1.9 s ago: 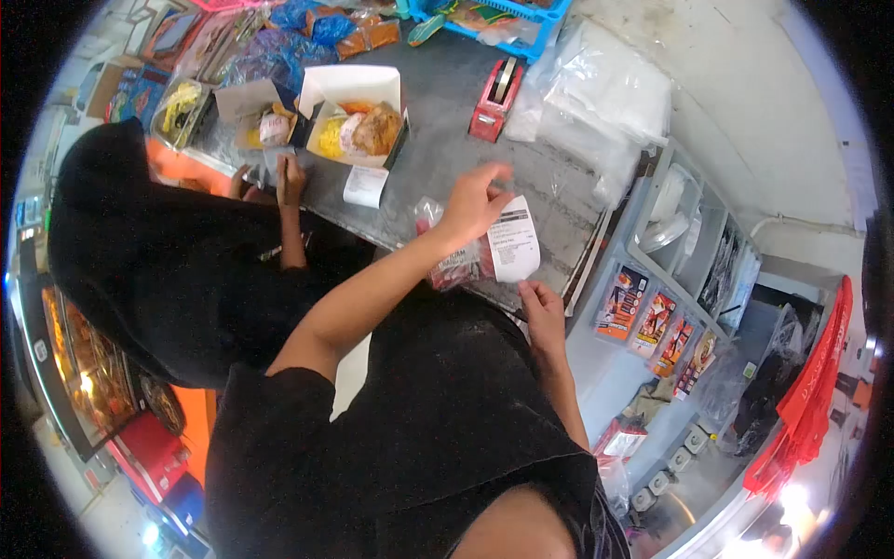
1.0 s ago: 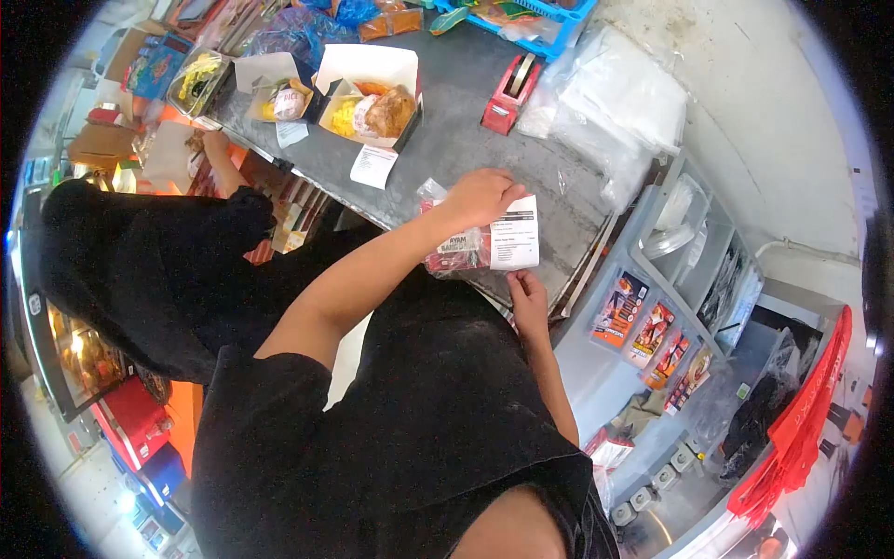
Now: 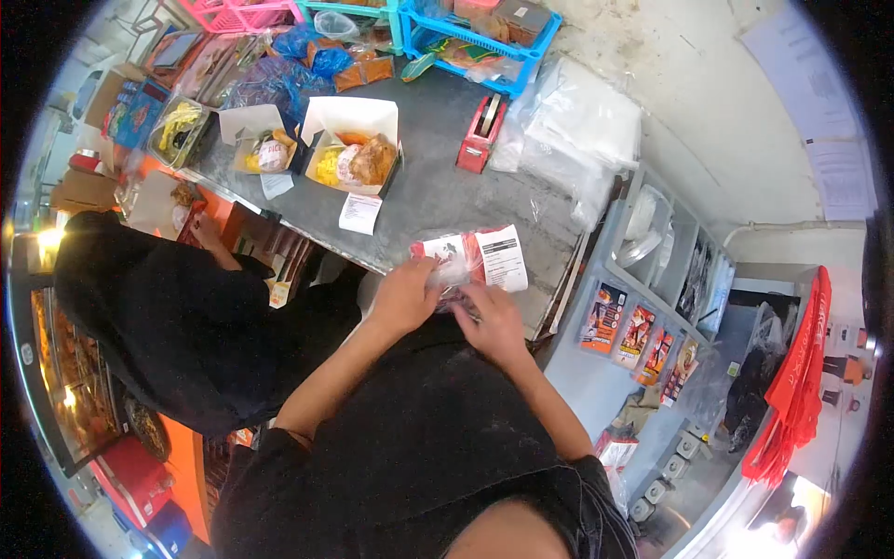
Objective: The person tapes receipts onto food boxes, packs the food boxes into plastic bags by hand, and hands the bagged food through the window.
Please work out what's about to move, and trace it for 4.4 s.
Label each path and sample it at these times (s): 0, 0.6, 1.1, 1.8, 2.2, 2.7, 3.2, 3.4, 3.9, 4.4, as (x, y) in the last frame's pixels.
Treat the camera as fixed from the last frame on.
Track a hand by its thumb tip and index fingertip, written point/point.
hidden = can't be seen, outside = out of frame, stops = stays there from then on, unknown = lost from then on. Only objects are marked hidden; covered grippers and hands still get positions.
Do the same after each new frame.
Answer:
red food box in a tied clear bag: (467, 263) (468, 262) (561, 387) (553, 478) (564, 488) (523, 504) (585, 473) (606, 480) (626, 474) (626, 474)
white paper receipt: (501, 259) (498, 260) (576, 415) (542, 498) (555, 502) (509, 521) (576, 488) (597, 494) (608, 498) hidden
left hand: (441, 283)/(432, 263) (411, 252)/(425, 253) (553, 312)/(554, 329) (588, 461)/(579, 459) (595, 492)/(592, 481) (554, 481)/(552, 469) (619, 446)/(606, 446) (640, 456)/(626, 456) (571, 411)/(568, 399) (355, 221)/(353, 220)
right hand: (459, 300)/(466, 283) (443, 281)/(446, 263) (549, 425)/(566, 409) (543, 531)/(538, 520) (552, 502)/(557, 484) (513, 531)/(520, 514) (576, 497)/(579, 479) (601, 501)/(605, 481) (561, 471)/(558, 466) (547, 279)/(550, 276)

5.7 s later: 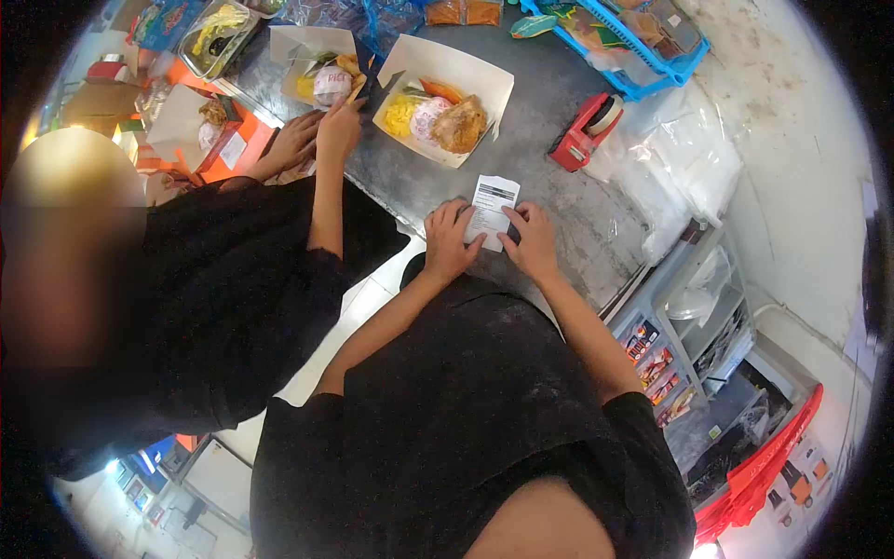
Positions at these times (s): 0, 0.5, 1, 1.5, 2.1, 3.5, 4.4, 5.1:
red food box with rooster logo: (437, 112) (437, 112) (474, 130) (495, 171) (495, 183) (493, 189) (503, 213) (504, 219)
white paper receipt: (492, 212) (493, 214) (482, 266) stops
left hand: (482, 232)/(474, 204) (477, 237)/(474, 208) (400, 142)/(381, 133) (444, 151)/(428, 147) (453, 166)/(455, 156) (449, 176)/(455, 166) (460, 197)/(461, 181) (467, 199)/(473, 189)
right hand: (504, 233)/(507, 206) (503, 129)/(540, 101) (539, 154)/(530, 134) (541, 157)/(546, 143) (546, 170)/(558, 162) (539, 166)/(538, 176) (549, 205)/(570, 205) (553, 220)/(568, 214)

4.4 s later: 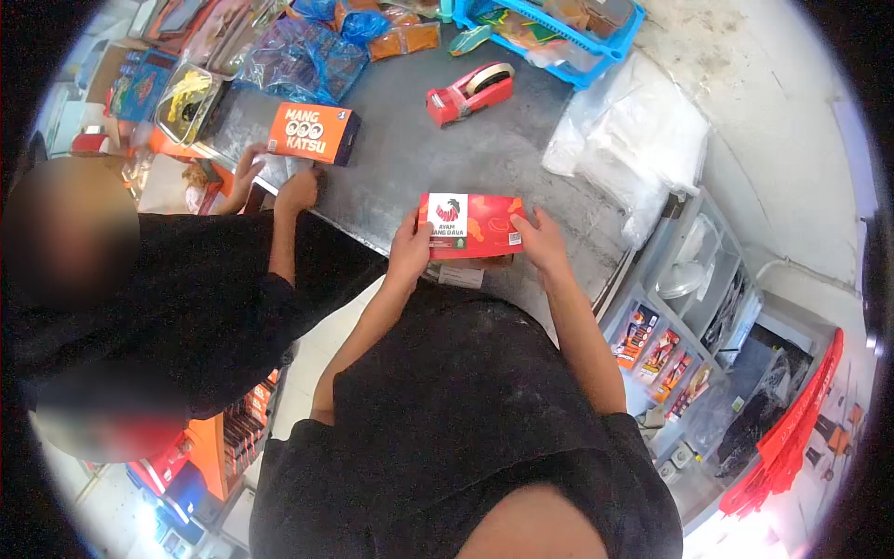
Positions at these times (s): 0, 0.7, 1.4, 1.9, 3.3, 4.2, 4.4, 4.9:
red food box with rooster logo: (472, 228) (473, 234) (465, 244) (466, 244) (470, 236) (471, 242) (469, 243) (476, 246)
left hand: (426, 221)/(426, 205) (431, 221)/(437, 211) (428, 228)/(434, 220) (436, 227)/(437, 216) (437, 220)/(438, 224) (436, 217)/(418, 196) (435, 221)/(427, 208) (430, 234)/(423, 218)
right hand: (512, 211)/(537, 206) (516, 225)/(535, 216) (517, 256)/(545, 250) (520, 260)/(541, 253) (530, 212)/(527, 217) (529, 235)/(521, 237) (521, 239)/(522, 240) (516, 245)/(532, 228)

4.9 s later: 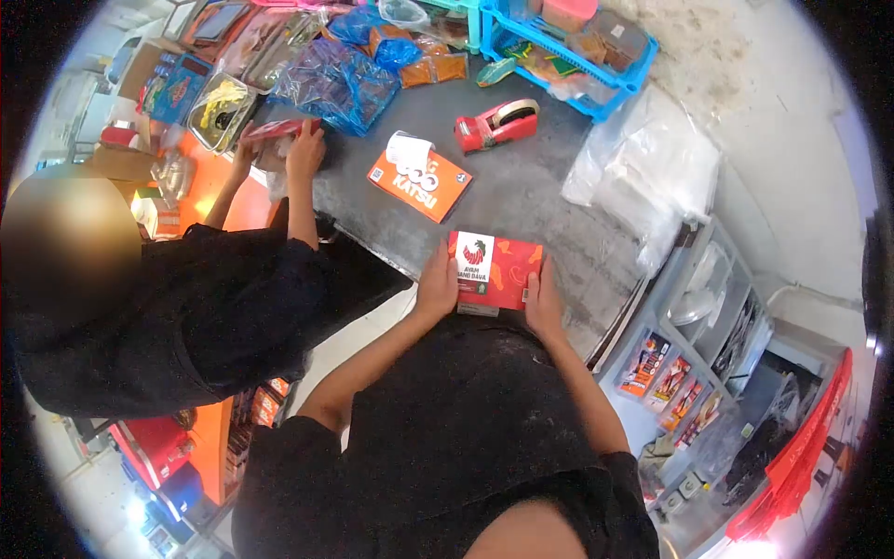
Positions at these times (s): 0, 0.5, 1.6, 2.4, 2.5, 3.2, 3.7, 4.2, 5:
red food box with rooster logo: (496, 271) (510, 250) (526, 231) stops
red tape dispenser: (496, 126) (496, 126) (496, 126) (501, 106) (502, 106) stops
left hand: (453, 256)/(446, 241) (509, 281)/(518, 232) (507, 241)/(527, 207) (503, 148)/(498, 126) (502, 141)/(497, 121) (525, 254)/(526, 216) (524, 256)/(524, 217) (493, 186)/(493, 157) (476, 170)/(471, 159)
right hand: (534, 270)/(550, 255) (513, 275)/(519, 238) (534, 260)/(534, 223) (509, 136)/(506, 139) (514, 152)/(515, 156) (532, 249)/(525, 263) (530, 260)/(528, 265) (562, 204)/(570, 200) (521, 157)/(526, 163)

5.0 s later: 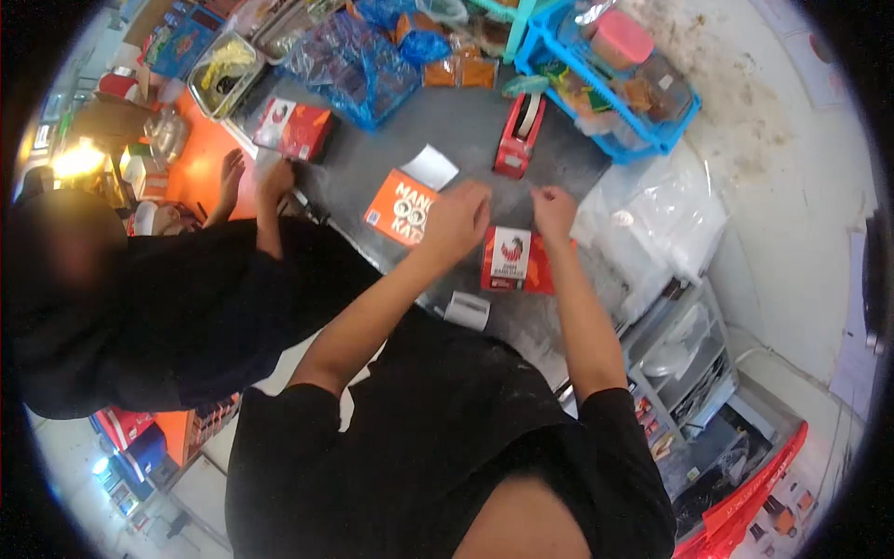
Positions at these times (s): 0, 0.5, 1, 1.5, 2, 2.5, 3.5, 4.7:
white paper receipt: (467, 310) (477, 315) (510, 345) (534, 257) (542, 268) (557, 259) stops
clear plastic bag: hidden hidden hidden hidden hidden (693, 288) (705, 316) (611, 417)
left hand: (489, 205)/(487, 192) (472, 315)/(458, 311) (510, 346)/(518, 330) (518, 263)/(512, 244) (510, 278)/(519, 264) (677, 297)/(686, 290) (695, 361)/(698, 350) (610, 416)/(598, 421)
right hand: (534, 186)/(537, 192) (511, 323)/(508, 319) (530, 324)/(534, 316) (575, 258)/(574, 260) (608, 306)/(611, 303) (690, 374)/(692, 371) (652, 357)/(678, 344) (596, 428)/(616, 414)

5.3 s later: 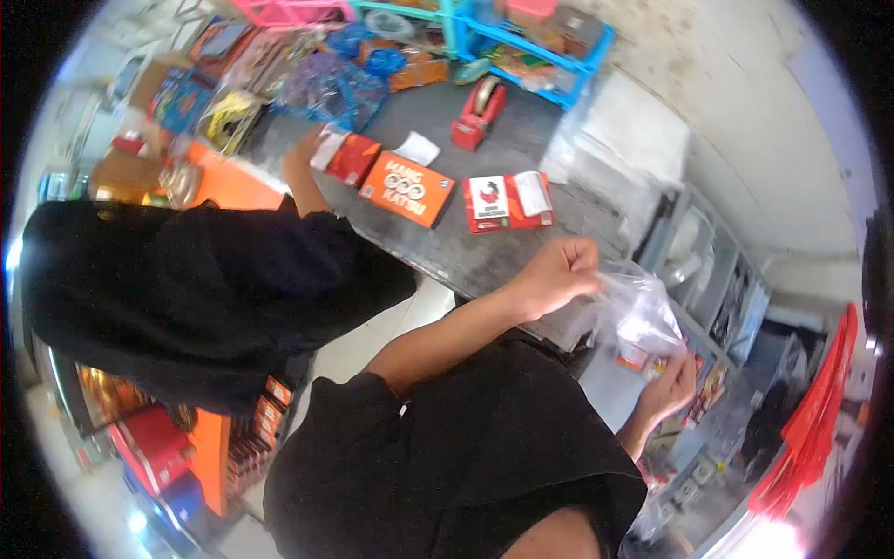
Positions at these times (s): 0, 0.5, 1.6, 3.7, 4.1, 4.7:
clear plastic bag: (629, 310) (599, 294) (564, 337) (564, 284) (556, 290) (576, 269)
left hand: (602, 280)/(574, 273) (638, 365)/(613, 363) (507, 307)/(523, 288) (532, 260)/(527, 251) (519, 266)/(525, 256) (541, 245)/(542, 229)
right hand: (682, 348)/(673, 343) (605, 276)/(614, 260) (581, 381)/(586, 376) (571, 309)/(585, 292) (582, 310)/(589, 284) (580, 217)/(582, 220)

